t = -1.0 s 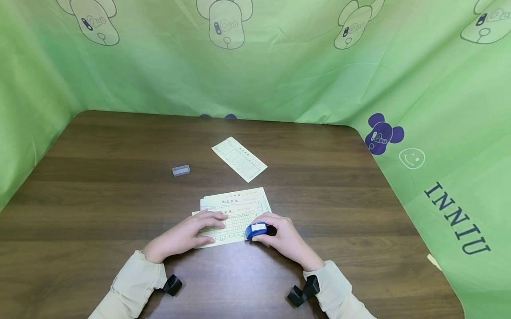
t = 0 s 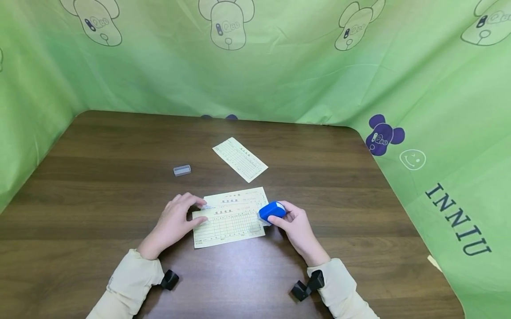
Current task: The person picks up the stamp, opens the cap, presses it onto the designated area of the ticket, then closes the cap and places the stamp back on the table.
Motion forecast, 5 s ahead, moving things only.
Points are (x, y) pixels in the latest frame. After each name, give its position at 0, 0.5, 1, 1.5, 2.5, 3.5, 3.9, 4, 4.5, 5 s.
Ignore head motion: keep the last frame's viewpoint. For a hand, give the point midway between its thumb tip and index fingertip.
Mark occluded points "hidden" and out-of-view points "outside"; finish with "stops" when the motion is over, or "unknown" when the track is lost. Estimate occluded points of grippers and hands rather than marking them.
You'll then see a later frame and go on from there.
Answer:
blue stamp: (272, 212) (276, 209) (274, 211) (272, 212) (263, 228) (265, 232) stops
pale yellow paper ticket: (228, 224) (229, 224) (228, 225) (228, 224) (256, 186) (292, 182) (297, 186) (298, 186) (298, 187) (302, 188)
left hand: (220, 213) (212, 217) (212, 218) (211, 221) (237, 188) (273, 180) (278, 184) (278, 184) (276, 186) (267, 186)
right hand: (282, 212) (285, 209) (284, 210) (283, 212) (272, 226) (274, 232) stops

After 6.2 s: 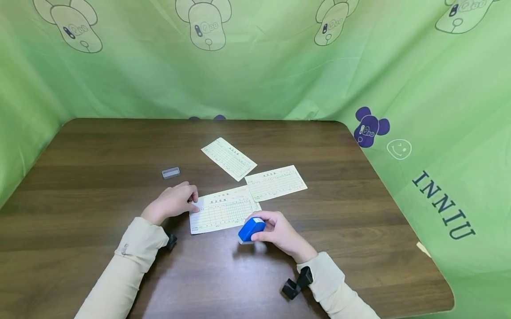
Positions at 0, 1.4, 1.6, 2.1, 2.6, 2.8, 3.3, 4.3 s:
whitish paper ticket: (224, 213) (223, 199) (227, 195) (240, 186) (261, 184) (269, 185) (281, 191) (283, 190)
left hand: (209, 207) (210, 193) (213, 190) (226, 185) (247, 184) (255, 185) (270, 190) (271, 188)

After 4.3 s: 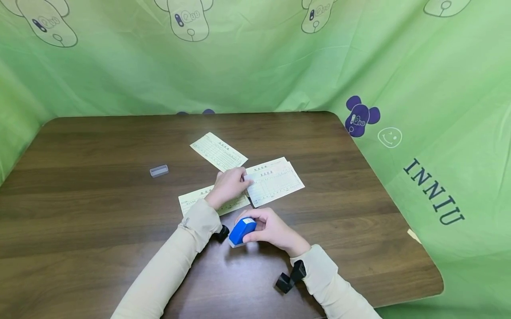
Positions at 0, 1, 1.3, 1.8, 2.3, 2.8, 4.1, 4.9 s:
pale yellow paper ticket: (225, 205) (225, 205) (225, 205) (212, 204) (212, 204) (208, 202) (259, 179) (273, 187)
left hand: (262, 183) (243, 183) (224, 187) (211, 194) (208, 198) (206, 194) (253, 178) (268, 182)

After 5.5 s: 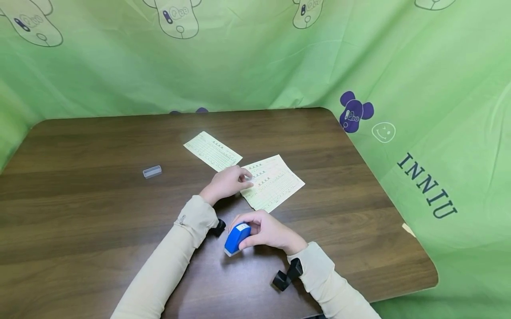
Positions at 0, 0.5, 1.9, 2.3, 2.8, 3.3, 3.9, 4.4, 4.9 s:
pale green paper ticket: (213, 152) (213, 152) (217, 154) (216, 152) (212, 152) (208, 151) (200, 155) (194, 166) (193, 178)
left hand: (266, 181) (233, 159) (208, 144) (205, 148) (202, 145) (198, 145) (188, 157) (181, 170) (179, 181)

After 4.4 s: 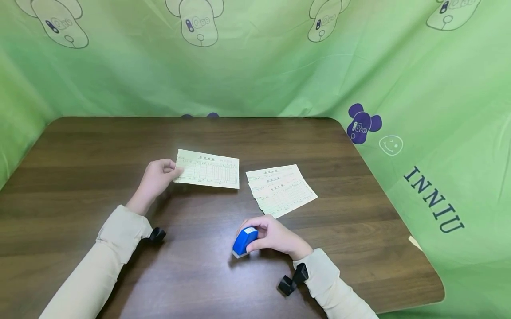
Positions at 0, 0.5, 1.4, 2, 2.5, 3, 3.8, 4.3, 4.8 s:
blue stamp: (245, 241) (245, 240) (246, 241) (245, 240) (245, 240) (245, 239) (246, 238) (247, 221) (248, 213)
pale green paper ticket: (207, 169) (205, 181) (201, 197) (203, 208) (207, 217) stops
left hand: (194, 172) (191, 183) (186, 202) (187, 213) (190, 223) (184, 223) (204, 222) (205, 224) (206, 227)
right hand: (254, 242) (254, 241) (255, 241) (255, 240) (254, 240) (254, 240) (254, 239) (256, 221) (256, 213)

